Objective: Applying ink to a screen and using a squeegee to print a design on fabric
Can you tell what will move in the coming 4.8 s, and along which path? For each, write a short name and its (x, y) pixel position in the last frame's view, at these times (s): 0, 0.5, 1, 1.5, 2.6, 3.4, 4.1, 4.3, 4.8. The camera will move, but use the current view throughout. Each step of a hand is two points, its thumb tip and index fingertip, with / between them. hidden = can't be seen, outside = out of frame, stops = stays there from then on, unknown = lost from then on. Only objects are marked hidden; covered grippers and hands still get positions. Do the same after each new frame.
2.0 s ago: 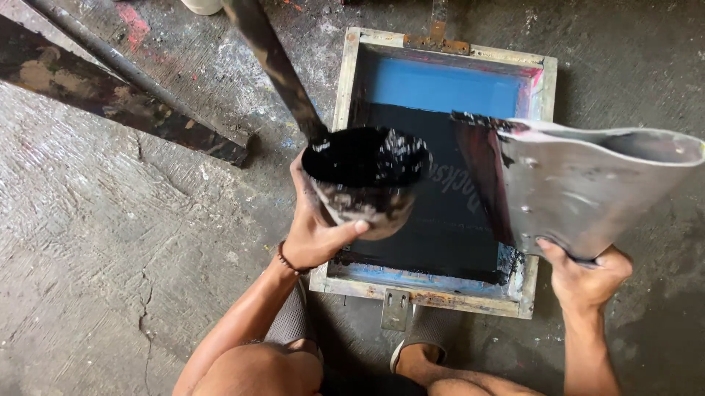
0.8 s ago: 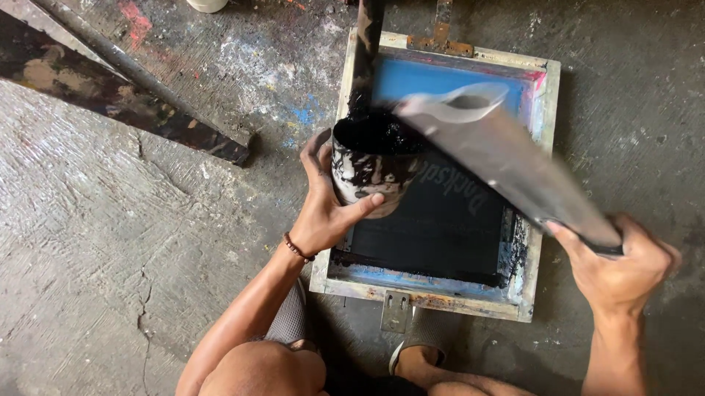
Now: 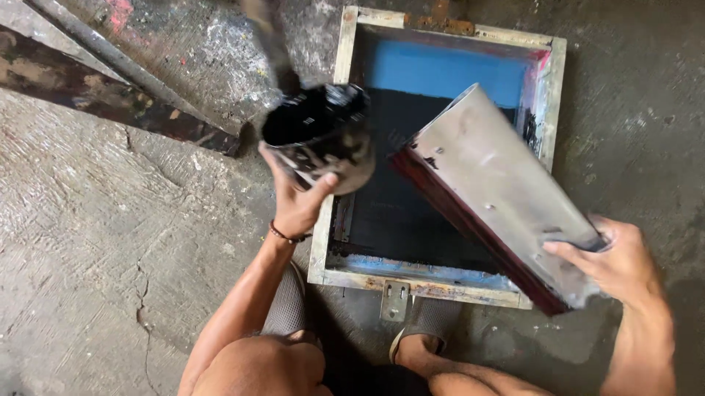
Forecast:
cup of black ink with stirring stick: (322, 137) (289, 130) (293, 127) (303, 136) stops
metal squeegee with red blade: (496, 198) (441, 232) (434, 256) (421, 257) (425, 229) (421, 276) (418, 266) stops
left hand: (337, 176)/(281, 126) (305, 157)/(252, 137) (317, 148)/(271, 136) (360, 270)/(356, 230) (359, 232)/(365, 217) (352, 277)/(354, 269) (356, 265)/(346, 257) stops
right hand: (553, 253)/(557, 235) (478, 246)/(496, 239) (473, 273)/(479, 263) (483, 273)/(483, 263) (485, 244)/(490, 239) (479, 290)/(480, 282) (481, 288)/(487, 274) (480, 290)/(486, 280) (486, 290)/(491, 277)

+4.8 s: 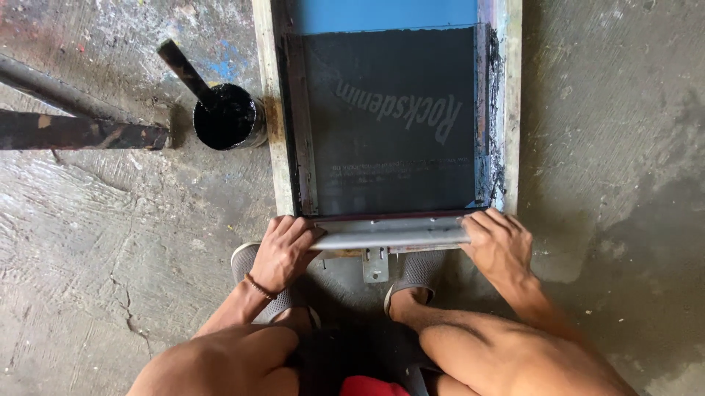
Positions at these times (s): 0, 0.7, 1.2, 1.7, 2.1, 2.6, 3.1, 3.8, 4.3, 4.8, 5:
metal squeegee with red blade: (393, 231) (392, 212) (390, 196) (388, 205) (388, 206) (415, 117) (411, 85) (434, 61) (433, 105) (424, 150) (423, 161)
wooden screen printing frame: (393, 108) (393, 108) (393, 108) (393, 108) (393, 108) (393, 108) (413, 97) (437, 107) (434, 110) stops
left hand: (323, 244)/(313, 240) (322, 222)/(313, 213) (325, 206)/(314, 191) (324, 213)/(315, 196) (323, 215)/(314, 198) (272, 162)/(260, 138) (293, 172)/(283, 147) (303, 164)/(298, 142) stops
right hand: (467, 238)/(468, 225) (455, 213)/(467, 205) (439, 202)/(461, 187) (438, 211)/(457, 192) (438, 208)/(455, 189) (475, 164)/(487, 166) (457, 117)/(479, 124) (473, 93)/(507, 94) (473, 130)/(495, 118) (464, 168)/(489, 162) (463, 179)/(488, 173)

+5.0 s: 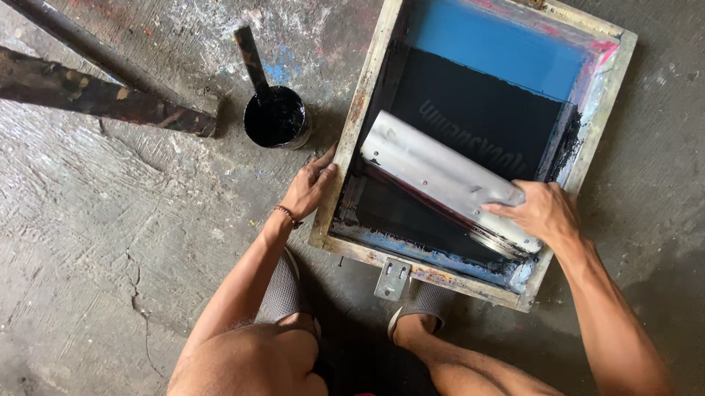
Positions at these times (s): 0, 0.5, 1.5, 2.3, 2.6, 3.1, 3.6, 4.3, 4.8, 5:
cup of black ink with stirring stick: (278, 118) (278, 118) (290, 105) stops
metal squeegee with red blade: (452, 185) (445, 211) (400, 147) (417, 159) (397, 139) (421, 139) (418, 156) (485, 129) (469, 103) (464, 107)
left hand: (333, 168)/(334, 148) (334, 168)/(337, 150) (309, 145)/(247, 114) (248, 138)/(251, 111) (307, 140)/(250, 114) (305, 140)/(251, 113) (304, 139)/(251, 111) (322, 176)/(306, 153) stops
right hand: (489, 208)/(515, 206) (483, 225)/(500, 222) (474, 169)/(495, 162) (518, 157)/(522, 144) (478, 165)/(498, 158) (506, 178)/(529, 175) (493, 191)/(510, 188) (528, 186)/(548, 197) (517, 156)/(533, 159) (507, 158)/(526, 162)

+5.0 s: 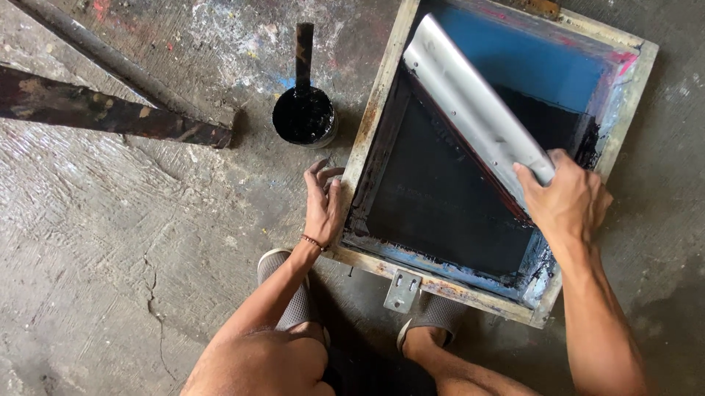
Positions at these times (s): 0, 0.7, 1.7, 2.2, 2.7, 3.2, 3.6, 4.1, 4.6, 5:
metal squeegee with red blade: (479, 116) (467, 170) (466, 210) (425, 149) (425, 170) (414, 174) (407, 174) (494, 172) (490, 184) (495, 186)
left hand: (335, 182)/(325, 161) (334, 181)/(326, 163) (322, 179)/(321, 165) (306, 156)/(257, 132) (311, 139)/(266, 120) (317, 148)/(263, 121) (318, 151)/(265, 120) (314, 176)/(283, 150) (325, 183)/(306, 158) (328, 184)/(313, 160)
right hand: (523, 167)/(543, 172) (511, 207)/(535, 208) (512, 245)/(530, 238) (500, 198)/(518, 186) (475, 185)/(465, 180) (503, 191)/(501, 180) (494, 210)/(493, 186) (545, 223)/(560, 212) (543, 238)/(554, 228) (549, 242)/(563, 229)

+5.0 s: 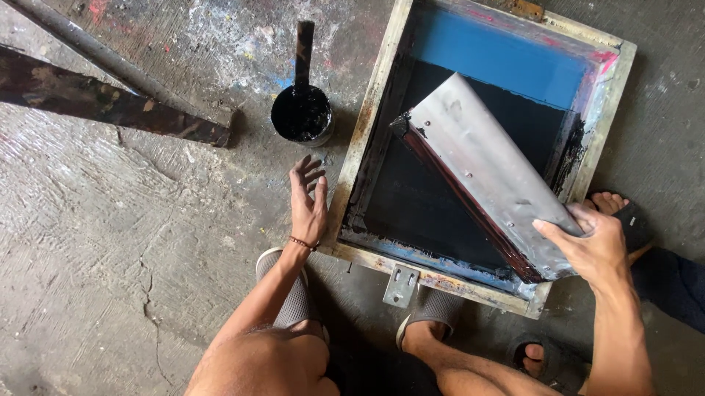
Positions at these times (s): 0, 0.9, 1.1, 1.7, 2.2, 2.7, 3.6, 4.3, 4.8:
metal squeegee with red blade: (487, 179) (493, 175) (492, 174) (497, 174) (497, 172) (494, 179) (501, 172) (497, 174) (495, 177)
right hand: (541, 231)/(553, 219) (546, 229)/(560, 213) (547, 227)/(557, 218) (549, 228)/(563, 209) (554, 221)/(573, 227) (549, 226)/(564, 209) (550, 221)/(571, 202) (549, 221)/(564, 208) (547, 224)/(565, 209)

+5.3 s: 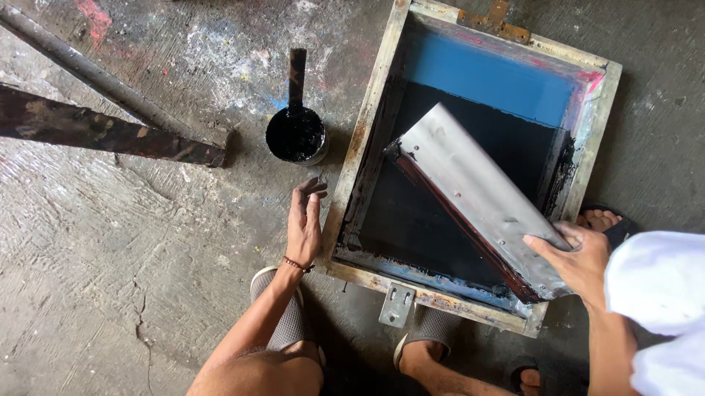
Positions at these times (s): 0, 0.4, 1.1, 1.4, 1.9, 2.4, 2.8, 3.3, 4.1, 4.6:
metal squeegee with red blade: (483, 204) (443, 223) (435, 249) (431, 247) (435, 248) (432, 247) (432, 248) (432, 247) (446, 223) (472, 141)
right hand: (531, 246)/(544, 231) (591, 263)/(595, 242) (493, 275)/(502, 268) (490, 272)/(497, 266) (491, 274)/(495, 264) (489, 274)/(494, 263) (488, 276)/(495, 266) (488, 271)/(496, 267) (492, 253)/(505, 242) (504, 172)/(526, 172)

